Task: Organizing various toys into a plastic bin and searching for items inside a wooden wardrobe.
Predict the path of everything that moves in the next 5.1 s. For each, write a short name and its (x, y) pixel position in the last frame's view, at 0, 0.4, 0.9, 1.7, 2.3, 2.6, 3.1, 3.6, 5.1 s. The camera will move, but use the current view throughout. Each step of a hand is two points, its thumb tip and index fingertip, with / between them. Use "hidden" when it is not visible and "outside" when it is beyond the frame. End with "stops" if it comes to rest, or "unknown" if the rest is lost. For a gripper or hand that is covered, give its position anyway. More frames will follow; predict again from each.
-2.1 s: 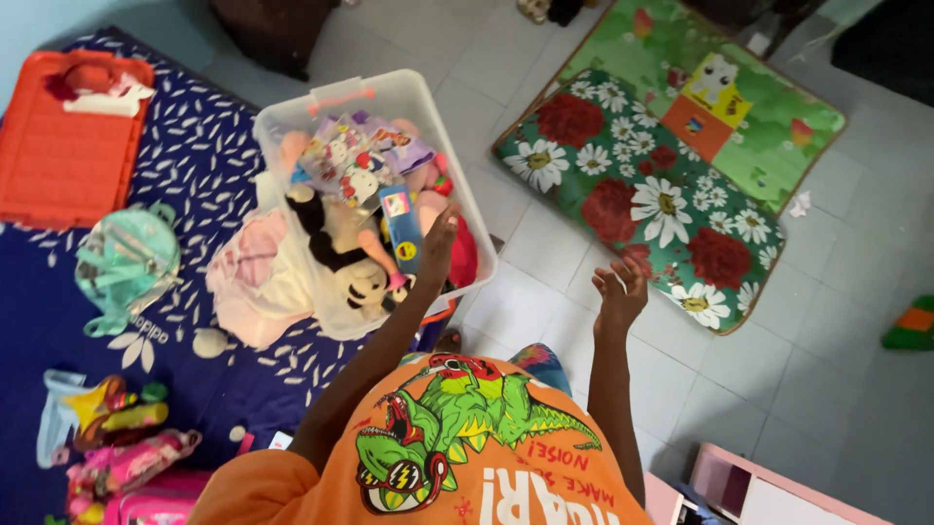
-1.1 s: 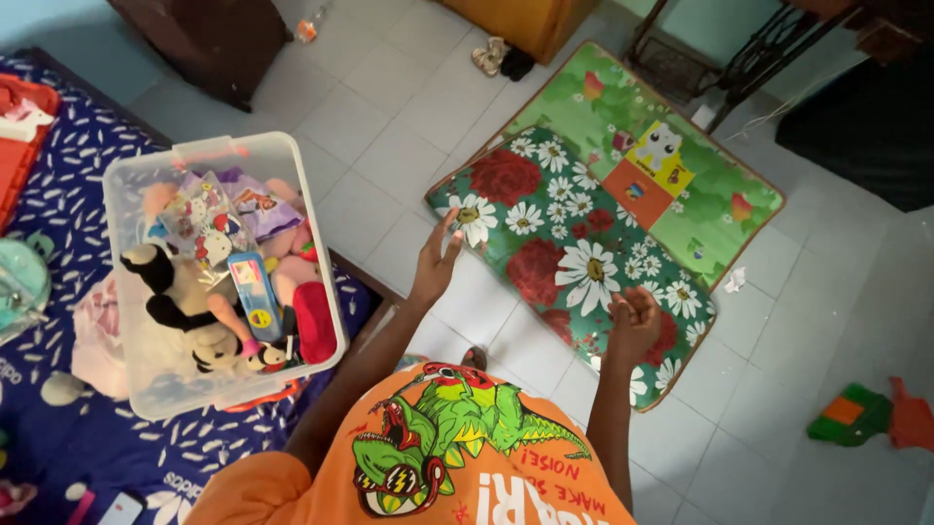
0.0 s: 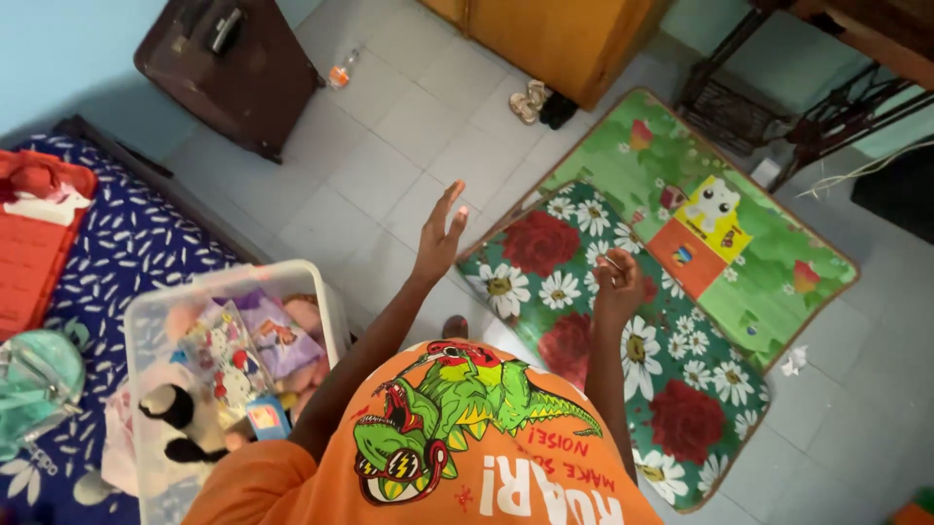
left hand: (464, 211)/(457, 183) (413, 159)/(403, 132) (353, 95)/(343, 77) outside outside outside outside outside outside
right hand: (605, 264)/(614, 253) (565, 195)/(572, 185) (506, 111)/(512, 96) outside outside outside outside outside outside

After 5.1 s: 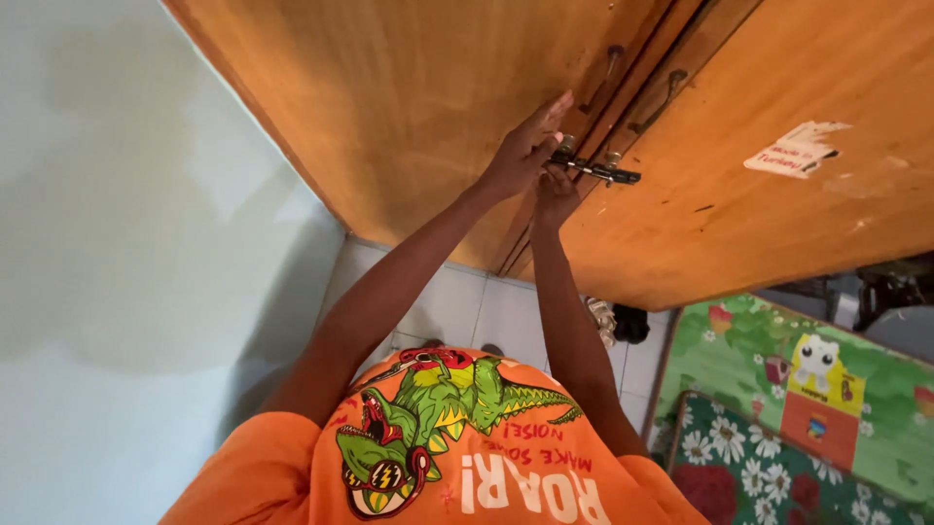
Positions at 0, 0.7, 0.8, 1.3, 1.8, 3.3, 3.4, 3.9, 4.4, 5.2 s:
wooden wardrobe door: (430, 117) (430, 117) (430, 117) (430, 117) (430, 117) (360, 289) (339, 296) (232, 393) (158, 415) (79, 431)
left hand: (562, 134)/(567, 92) (567, 125)/(582, 94) (566, 123)/(583, 92) (568, 124)/(584, 94) (561, 140)/(578, 109) (405, 352)/(369, 313) (387, 370)/(340, 330) (274, 436)/(188, 422) (160, 450)/(67, 455) (4, 499)/outside
right hand: (548, 173)/(548, 165) (547, 168)/(544, 164) (546, 164)/(544, 162) (536, 169)/(535, 165) (558, 201)/(564, 194) (450, 327)/(446, 299) (434, 340)/(429, 310) (350, 409)/(330, 383) (277, 450)/(246, 426) (336, 394)/(322, 365)

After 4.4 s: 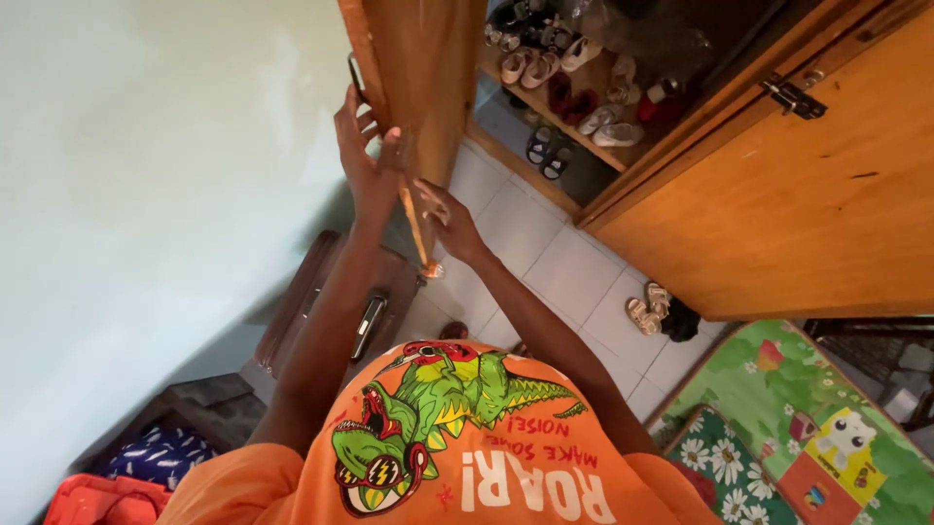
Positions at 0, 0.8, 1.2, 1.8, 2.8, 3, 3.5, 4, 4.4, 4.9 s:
wooden wardrobe door: (416, 95) (361, 80) (349, 77) (355, 73) (357, 116) stops
left hand: (398, 129)/(351, 86) (294, 98)/(238, 77) (341, 108)/(282, 65) (371, 107)/(322, 68) (659, 274)/(679, 231) (700, 298)/(725, 258) (771, 354)/(797, 318) (765, 358)/(793, 329) (716, 336)/(738, 314) (684, 334)/(700, 315)
right hand: (428, 215)/(417, 181) (478, 205)/(480, 173) (502, 205)/(509, 175) (523, 219)/(533, 190) (659, 359)/(681, 349) (697, 383)/(719, 375) (758, 417)/(780, 408) (745, 389)/(763, 379) (700, 360)/(716, 351) (669, 334)/(681, 323)

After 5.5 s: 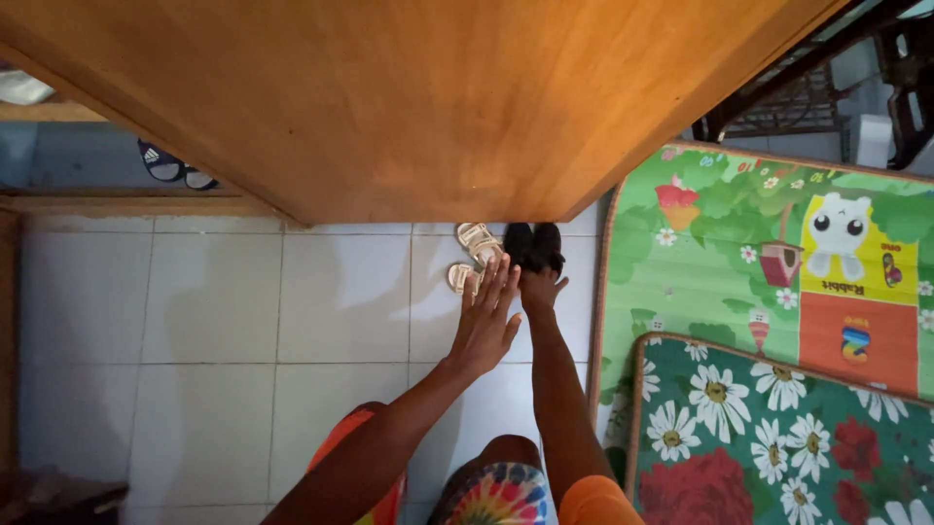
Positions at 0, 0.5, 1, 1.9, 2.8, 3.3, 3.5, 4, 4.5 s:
pair of black shoes: (533, 248) (545, 279) (570, 309) hidden hidden hidden hidden outside outside
left hand: (519, 315)/(515, 265) (492, 356)/(488, 308) (560, 471)/(564, 365) unknown
right hand: (521, 280)/(527, 272) (532, 310)/(541, 296) (561, 387)/(566, 362) unknown

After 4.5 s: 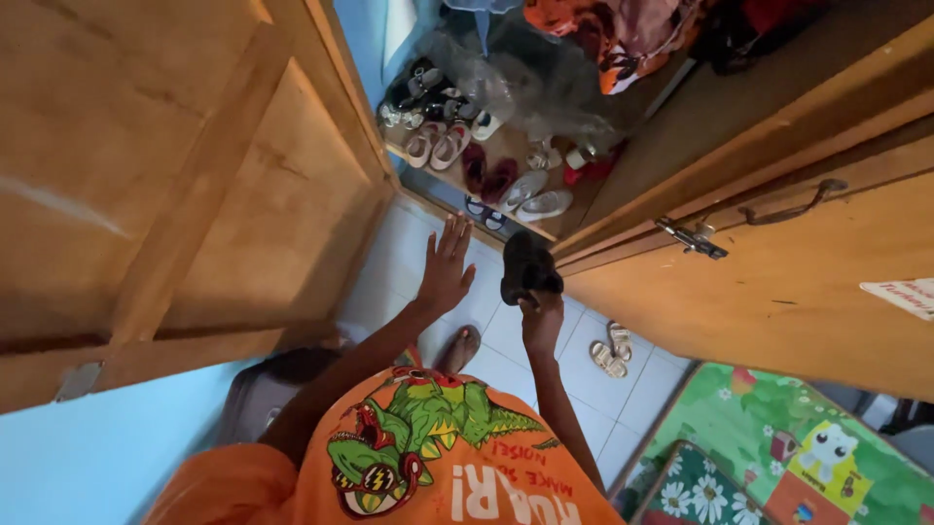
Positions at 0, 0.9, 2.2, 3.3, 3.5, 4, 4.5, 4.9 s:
pair of black shoes: (530, 270) (514, 252) (509, 259) (510, 262) (512, 264) (510, 244) (526, 207) (540, 203)
pair of dark red shoes: (487, 174) (487, 174) (484, 164) (466, 159) stops
pair of white shoes: (534, 197) (534, 197) (534, 197) (535, 188) (535, 190) (505, 177) (502, 174) (510, 184)
left hand: (474, 267)/(468, 221) (462, 218)/(470, 176) (493, 197)/(510, 175) (531, 203)/(535, 174) (525, 199)/(534, 175) (499, 185)/(511, 165) (507, 183)/(506, 169) (519, 197)/(529, 174)
right hand: (520, 301)/(529, 286) (493, 278)/(501, 272) (490, 281)/(498, 277) (491, 282)/(499, 279) (492, 286)/(500, 282) (491, 267)/(499, 264) (508, 230)/(514, 224) (519, 221)/(521, 218)

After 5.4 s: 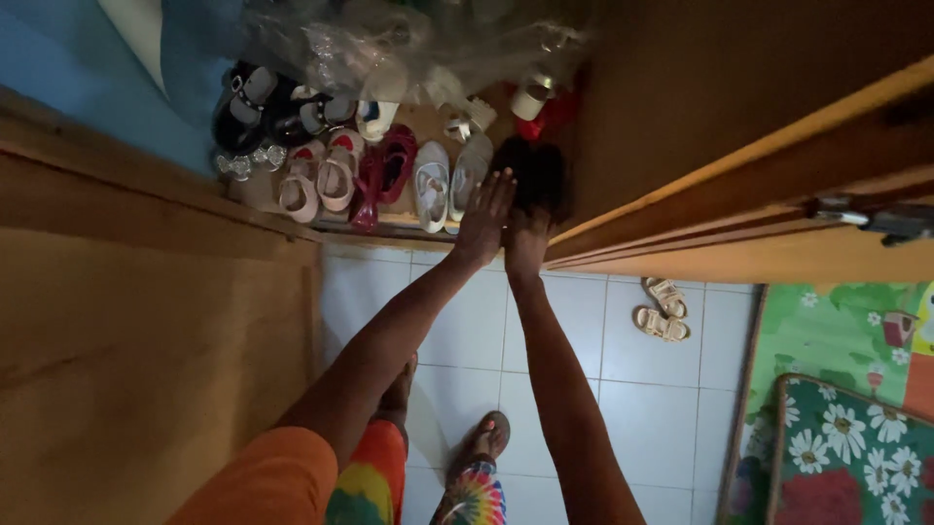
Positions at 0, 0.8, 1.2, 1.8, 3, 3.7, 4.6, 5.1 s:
pair of black shoes: (531, 175) (571, 212) stops
pair of beige sandals: (661, 311) (661, 311) (661, 311) (661, 311) (661, 311) (653, 320) (741, 447) (667, 450)
left hand: (504, 217)/(512, 178) (569, 461)/(571, 407) outside outside/(878, 493) (705, 365)/(737, 334) (670, 361)/(697, 334) (771, 496)/(811, 443) outside/(681, 524)
right hand: (504, 228)/(512, 206) outside outside outside (710, 348)/(717, 327) (677, 339)/(678, 339) (789, 505)/(801, 497) outside/(734, 512)

